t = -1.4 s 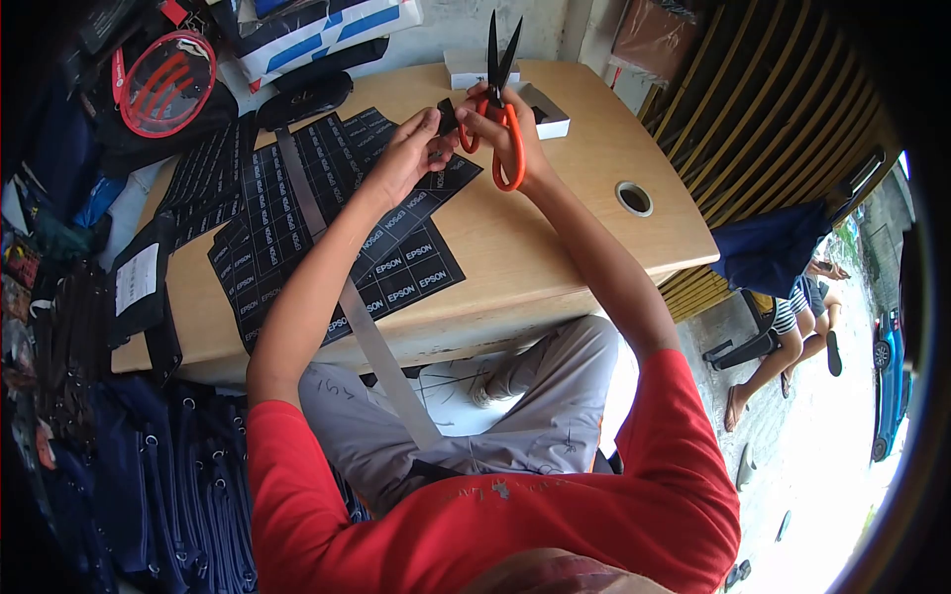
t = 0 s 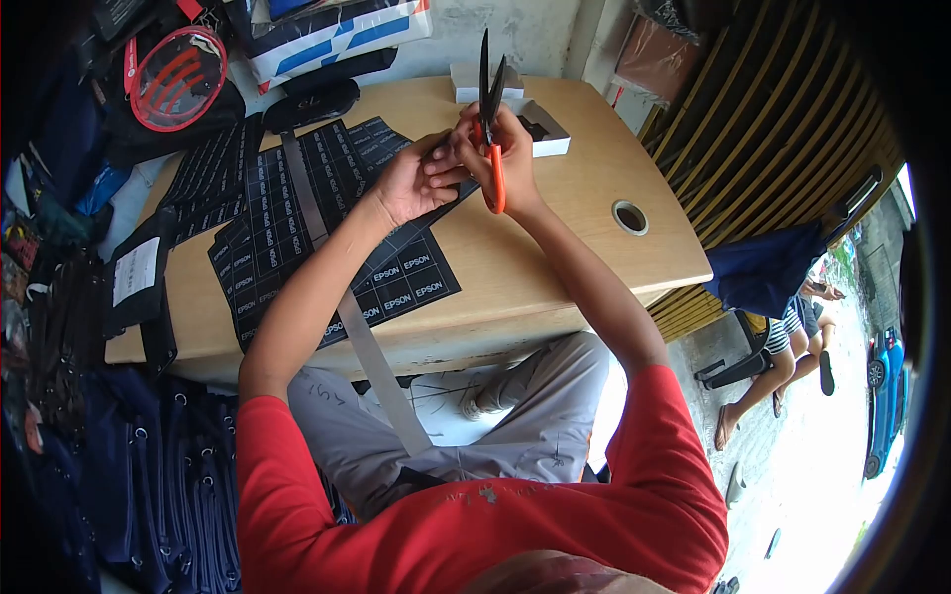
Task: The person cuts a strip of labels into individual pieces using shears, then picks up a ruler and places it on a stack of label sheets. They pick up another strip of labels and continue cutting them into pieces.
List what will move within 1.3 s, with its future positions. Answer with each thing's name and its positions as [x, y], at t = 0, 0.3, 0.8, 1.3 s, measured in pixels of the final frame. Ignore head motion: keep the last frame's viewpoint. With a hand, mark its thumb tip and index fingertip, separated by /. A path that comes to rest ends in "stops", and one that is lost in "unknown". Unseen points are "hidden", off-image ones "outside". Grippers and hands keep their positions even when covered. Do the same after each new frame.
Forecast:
small bunch of black labels: [444, 147] [444, 141] [454, 129] [449, 133]
left hand: [445, 133]/[430, 158] [434, 118]/[441, 142] [421, 114]/[439, 126] [451, 137]/[443, 148]

